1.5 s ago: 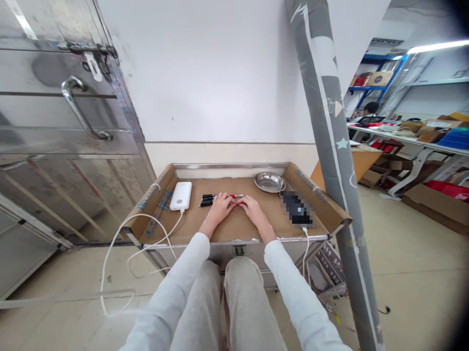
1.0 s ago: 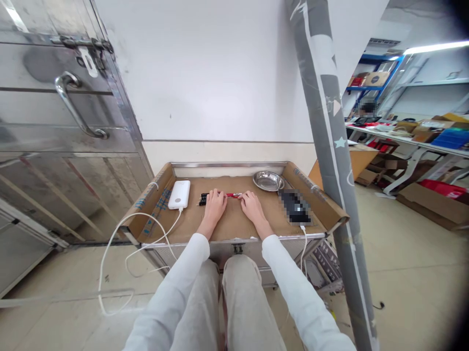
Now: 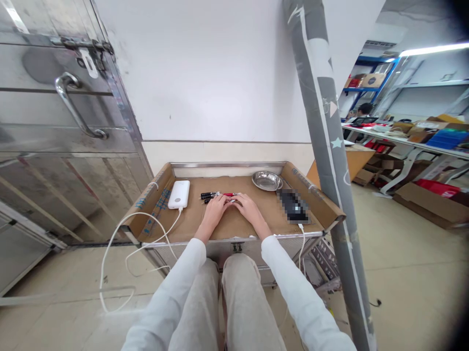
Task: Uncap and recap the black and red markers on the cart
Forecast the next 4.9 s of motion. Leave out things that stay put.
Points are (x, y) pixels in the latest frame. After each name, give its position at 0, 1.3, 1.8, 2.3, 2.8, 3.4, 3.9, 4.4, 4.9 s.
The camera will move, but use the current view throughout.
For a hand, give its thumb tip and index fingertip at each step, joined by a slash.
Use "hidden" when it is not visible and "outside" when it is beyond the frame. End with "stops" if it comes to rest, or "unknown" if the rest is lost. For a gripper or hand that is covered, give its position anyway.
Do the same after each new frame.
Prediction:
left hand: (232, 203)/(230, 201) (222, 196)/(224, 189) (222, 197)/(224, 191) (222, 197)/(224, 192) (228, 203)/(233, 200) (232, 204)/(232, 200) (227, 201)/(227, 200) (227, 202)/(228, 201) (214, 199)/(215, 199)
right hand: (234, 203)/(229, 200) (236, 201)/(233, 200) (236, 202)/(233, 200) (236, 201)/(232, 199) (244, 195)/(241, 195) (236, 202)/(232, 201) (239, 201)/(234, 196) (243, 201)/(237, 202) (245, 201)/(239, 201)

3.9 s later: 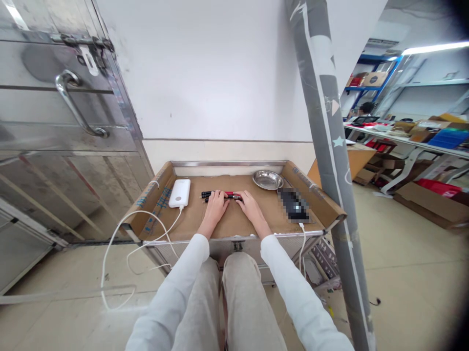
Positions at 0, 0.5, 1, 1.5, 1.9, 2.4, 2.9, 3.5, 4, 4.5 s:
black marker: (207, 200) (207, 200) (210, 198) (232, 197) (232, 196) (231, 195) (231, 194) (233, 198) stops
left hand: (227, 200)/(227, 198) (227, 201)/(229, 200) (214, 198)/(215, 198) (231, 200)/(232, 196) (231, 199)/(229, 188) (227, 196)/(226, 187) (224, 195)/(223, 186) (228, 202)/(232, 201) stops

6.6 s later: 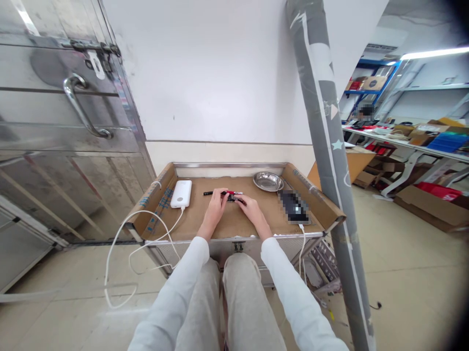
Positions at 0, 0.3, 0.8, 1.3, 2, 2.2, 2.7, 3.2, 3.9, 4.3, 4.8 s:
black marker: (210, 193) (210, 193) (210, 193) (210, 193) (210, 193) (210, 193) (210, 193) (213, 192) (230, 197) stops
left hand: (227, 196)/(227, 191) (225, 195)/(224, 191) (226, 195)/(225, 192) (228, 196)/(227, 194) (233, 203)/(234, 202) (233, 204)/(233, 203) (231, 205)/(233, 201) (218, 199)/(221, 193) (227, 198)/(228, 195) (233, 200)/(232, 193) (226, 196)/(226, 190)
right hand: (237, 202)/(233, 197) (237, 201)/(234, 198) (240, 199)/(236, 197) (242, 196)/(240, 195) (241, 196)/(238, 195) (241, 196)/(238, 196) (238, 200)/(234, 200) (238, 203)/(237, 204) (239, 201)/(239, 188) (238, 201)/(233, 196) (239, 201)/(234, 196)

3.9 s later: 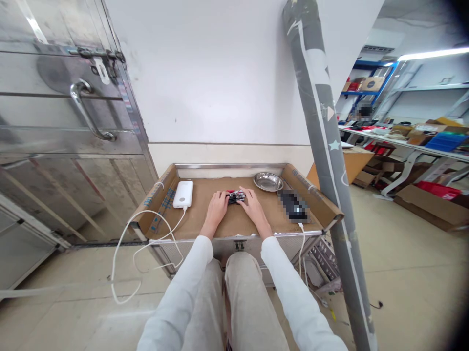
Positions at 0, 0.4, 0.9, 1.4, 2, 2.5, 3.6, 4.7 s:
left hand: (228, 198)/(229, 195) (233, 200)/(233, 193) (227, 196)/(227, 190) (226, 196)/(226, 191) (226, 196)/(226, 191) (224, 195)/(224, 191) (233, 206)/(235, 206) (215, 200)/(215, 198)
right hand: (240, 201)/(240, 188) (239, 201)/(234, 196) (240, 201)/(235, 196) (240, 201)/(238, 200) (239, 201)/(237, 200) (242, 199)/(238, 198) (239, 204)/(236, 204) (251, 201)/(249, 198)

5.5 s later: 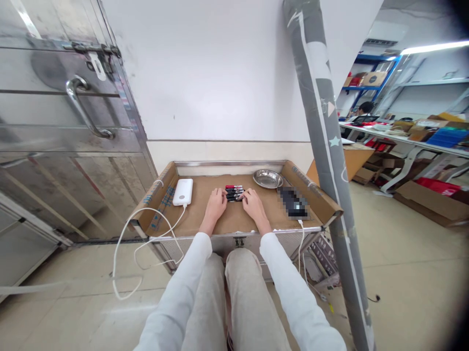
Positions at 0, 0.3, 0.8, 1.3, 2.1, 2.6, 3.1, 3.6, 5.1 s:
black marker: (234, 199) (235, 198) (235, 197) (235, 196) (235, 196) (232, 195) (214, 194) stops
left hand: (223, 197)/(227, 195) (229, 201)/(232, 201) (230, 199)/(231, 198) (232, 199)/(233, 198) (233, 200)/(233, 198) (228, 195)/(228, 193) (212, 196)/(214, 193) (231, 200)/(235, 197) (224, 198)/(228, 198)
right hand: (246, 198)/(240, 199) (243, 200)/(238, 200) (242, 198)/(240, 197) (237, 200)/(234, 198) (249, 193)/(246, 193) (240, 199)/(236, 185) (243, 199)/(238, 198) (241, 200)/(240, 200) (244, 196)/(242, 196)

